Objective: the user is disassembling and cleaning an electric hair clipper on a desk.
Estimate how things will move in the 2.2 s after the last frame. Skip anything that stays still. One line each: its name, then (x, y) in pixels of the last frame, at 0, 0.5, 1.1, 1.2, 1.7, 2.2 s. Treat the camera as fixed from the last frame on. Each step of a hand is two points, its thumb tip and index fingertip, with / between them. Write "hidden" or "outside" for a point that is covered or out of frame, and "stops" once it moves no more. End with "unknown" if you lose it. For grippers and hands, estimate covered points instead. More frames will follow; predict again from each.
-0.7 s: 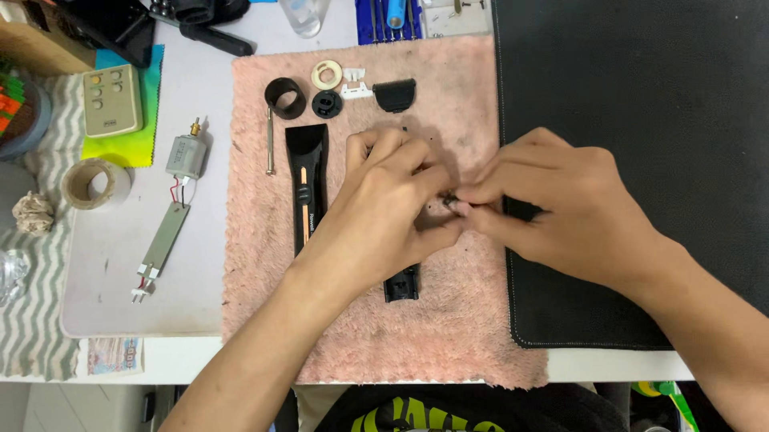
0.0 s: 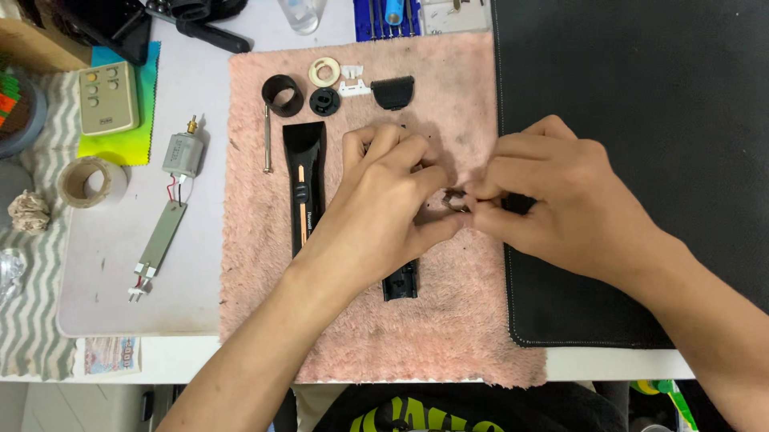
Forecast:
small black cleaning brush: (495, 200) (495, 209) (515, 160) (512, 160) (519, 144) (495, 179)
small metal spring clip: (454, 202) (455, 203) (455, 194) (450, 189) (452, 200) (440, 210)
left hand: (467, 228)/(455, 186) (471, 228)/(447, 192) (457, 214)/(450, 201) (457, 218)/(450, 179) (450, 189)/(434, 189) (444, 231)/(435, 204)
right hand: (477, 196)/(489, 211) (493, 212)/(519, 219) (517, 160)/(543, 168) (514, 158)/(540, 166) (523, 139)/(544, 146) (493, 176)/(507, 179)

